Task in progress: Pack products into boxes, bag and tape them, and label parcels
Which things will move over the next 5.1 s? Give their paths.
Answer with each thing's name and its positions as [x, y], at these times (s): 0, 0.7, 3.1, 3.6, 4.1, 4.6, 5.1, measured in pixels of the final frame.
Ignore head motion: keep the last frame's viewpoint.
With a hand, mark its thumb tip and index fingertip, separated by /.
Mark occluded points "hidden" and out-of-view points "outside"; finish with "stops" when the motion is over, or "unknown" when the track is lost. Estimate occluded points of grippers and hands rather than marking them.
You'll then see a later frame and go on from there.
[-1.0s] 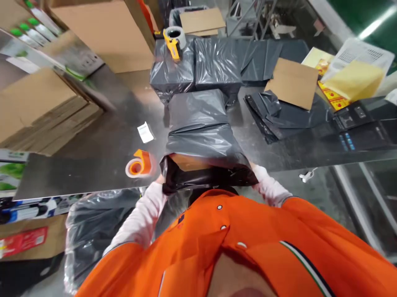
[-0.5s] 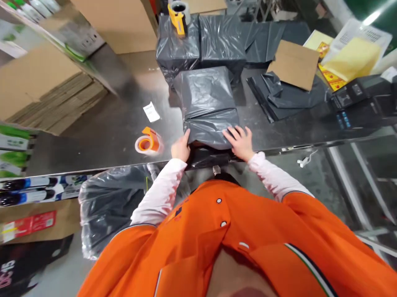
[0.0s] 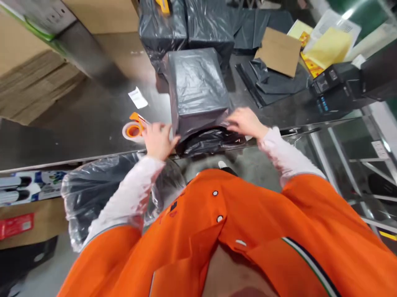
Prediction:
left hand: [182, 135]/[174, 123] [198, 128]/[202, 123] unknown
right hand: [225, 128]/[224, 121] [235, 132]/[237, 135] [244, 129]/[240, 131] [242, 132]/[240, 133] [241, 131]/[238, 134] [240, 128]/[240, 129] [224, 101]/[229, 108]

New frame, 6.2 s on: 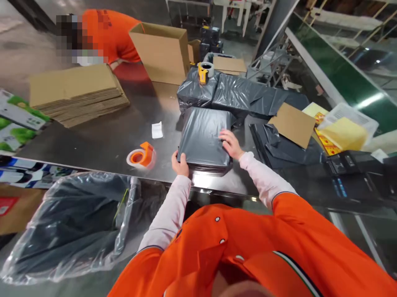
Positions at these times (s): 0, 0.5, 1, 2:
box in dark gray plastic mailer bag: [206, 139] [199, 151] [197, 160] hidden
orange tape dispenser with clear tape: [141, 157] [141, 157] [141, 157] [145, 116]
right hand: [225, 142]/[220, 142] [179, 183]/[178, 171] [208, 129]/[214, 137] unknown

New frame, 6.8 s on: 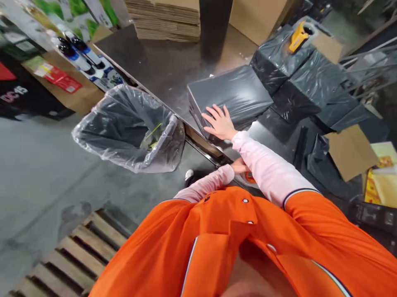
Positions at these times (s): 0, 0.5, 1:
box in dark gray plastic mailer bag: [230, 99] [216, 107] [230, 113]
orange tape dispenser with clear tape: [250, 177] [219, 133] [181, 81]
right hand: [199, 125]/[198, 113] [244, 57]/[245, 62] [276, 90]/[271, 90]

